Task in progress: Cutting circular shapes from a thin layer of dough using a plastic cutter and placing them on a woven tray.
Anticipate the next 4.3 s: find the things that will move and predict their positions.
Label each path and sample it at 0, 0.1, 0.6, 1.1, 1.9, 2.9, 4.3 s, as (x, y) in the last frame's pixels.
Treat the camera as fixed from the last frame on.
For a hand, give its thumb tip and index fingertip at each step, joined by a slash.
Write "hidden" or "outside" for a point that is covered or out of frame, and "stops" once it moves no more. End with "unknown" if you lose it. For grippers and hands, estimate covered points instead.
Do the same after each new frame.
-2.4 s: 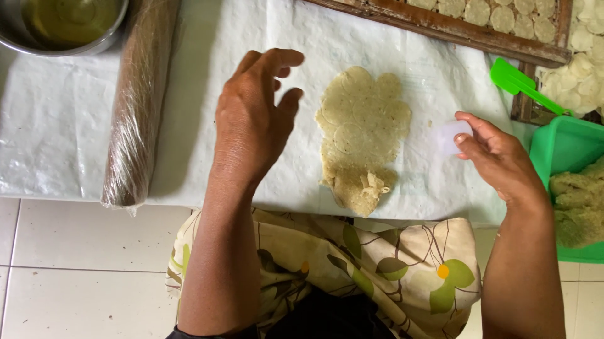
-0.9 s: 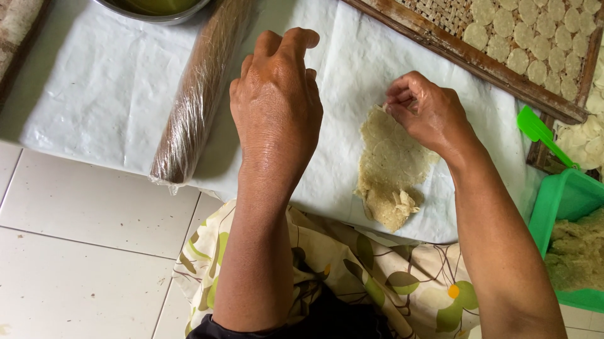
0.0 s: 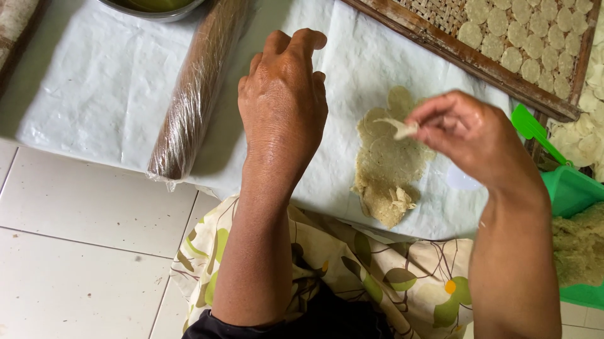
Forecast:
thin dough scrap: (400, 128) (404, 158) (396, 193) (392, 199) hidden hidden hidden
left hand: (307, 83)/(313, 44) (307, 83)/(312, 45) (317, 91)/(325, 52) (321, 95)/(331, 57) (340, 119)/(361, 110) (343, 113)/(360, 104) (351, 121)/(362, 101)
right hand: (420, 140)/(417, 123) (424, 173)/(420, 159) (419, 208)/(395, 193) (429, 201)/(408, 199) (438, 140)/(423, 114) (423, 133)/(414, 127) (440, 152)/(429, 144)

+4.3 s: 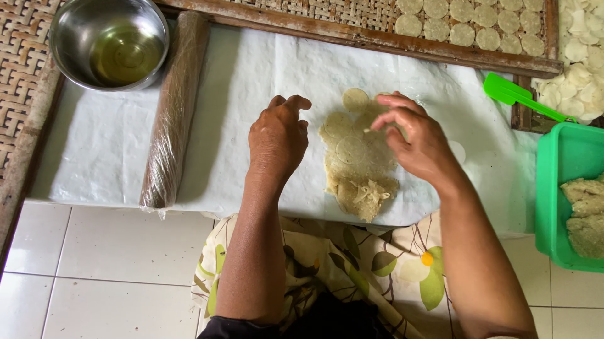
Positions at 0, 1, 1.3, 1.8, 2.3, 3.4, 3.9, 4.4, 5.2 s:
left hand: (298, 129)/(304, 110) (264, 122)/(269, 120) (274, 125)/(269, 130) (264, 118)/(269, 117) (342, 93)/(339, 74) (228, 107)/(244, 78) (297, 115)/(321, 106) (295, 116)/(318, 103) (291, 117)/(311, 102)
right hand: (390, 133)/(376, 129) (445, 143)/(441, 137) (423, 86)/(429, 92) (383, 92)/(372, 94) (260, 88)/(239, 47) (327, 59)/(322, 60) (419, 94)/(416, 97) (409, 104)/(408, 95) (400, 99)/(399, 93)

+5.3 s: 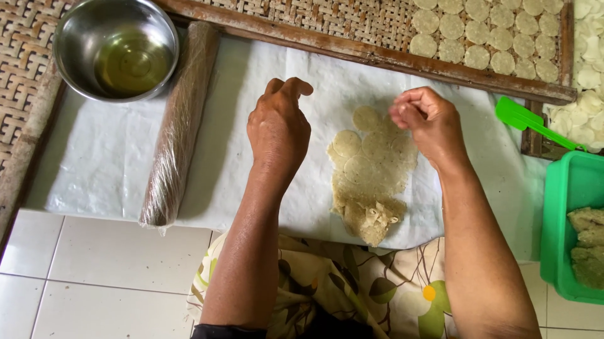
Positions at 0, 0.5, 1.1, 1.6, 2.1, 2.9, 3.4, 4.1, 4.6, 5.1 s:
round dough cutout: (366, 118) (356, 120) (354, 122) (367, 123) (369, 119) (383, 112) (375, 107) (383, 100) (384, 130) (368, 123)
left hand: (285, 111)/(306, 96) (291, 114)/(306, 97) (297, 113)/(309, 97) (308, 116)/(318, 101) (310, 117)/(318, 103) (314, 120)/(322, 104) (326, 118)/(337, 97) (356, 132)/(369, 108) (359, 138)/(377, 129) (347, 126)/(353, 120)
right hand: (404, 107)/(400, 100) (355, 125)/(357, 117) (353, 124)/(355, 108) (366, 123)/(358, 119) (372, 120)/(370, 105) (390, 105)/(386, 92) (384, 101)/(381, 88) (410, 90)/(406, 80) (417, 78)/(374, 87) (377, 126)/(376, 110)

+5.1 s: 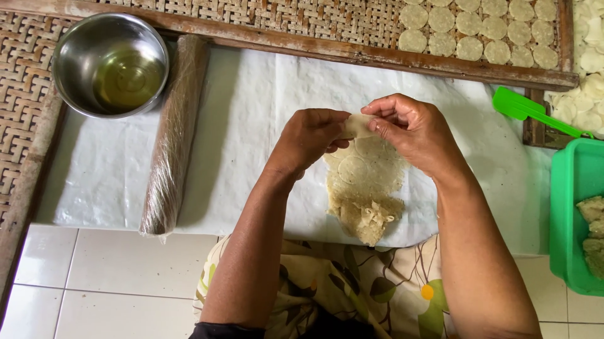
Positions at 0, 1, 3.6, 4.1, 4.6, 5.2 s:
round dough cutout: (359, 125) (372, 123) outside hidden hidden hidden
left hand: (341, 128)/(348, 122) (342, 115)/(341, 97) unknown
right hand: (370, 127)/(368, 111) (387, 120)/(386, 104) outside unknown

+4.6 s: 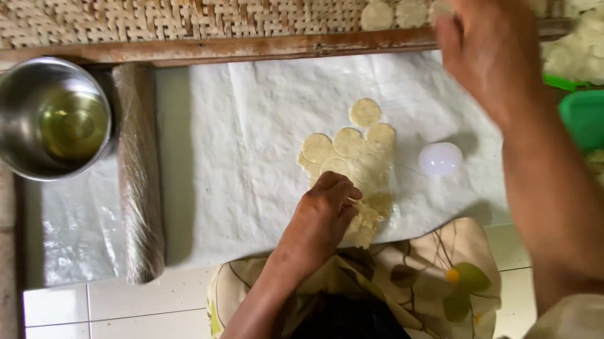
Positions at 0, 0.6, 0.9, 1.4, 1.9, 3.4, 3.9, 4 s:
round dough cutout: (365, 112) (365, 112) (365, 112) (365, 112) (365, 112) (360, 99) (365, 100) (369, 96)
left hand: (352, 212)/(359, 197) (358, 212)/(362, 188) (343, 204)/(363, 166) (334, 218)/(344, 200) (340, 204)/(323, 197) (282, 117)/(284, 102) stops

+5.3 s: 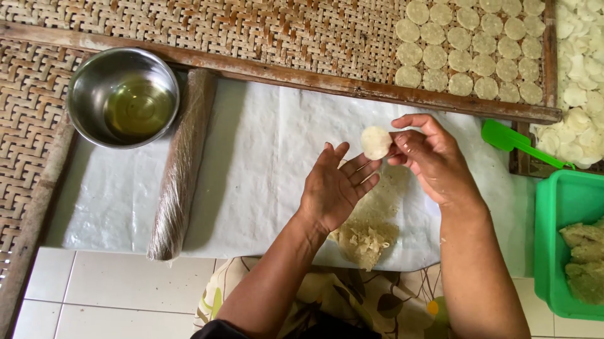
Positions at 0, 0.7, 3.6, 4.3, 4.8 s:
round dough cutout: (376, 142) (369, 160) hidden hidden hidden
left hand: (323, 145)/(345, 144) (331, 144)/(346, 135) (283, 184)/(290, 168) (229, 150)/(210, 127) (241, 154)/(227, 129)
right hand: (400, 137)/(400, 121) (392, 139)/(384, 124) unknown

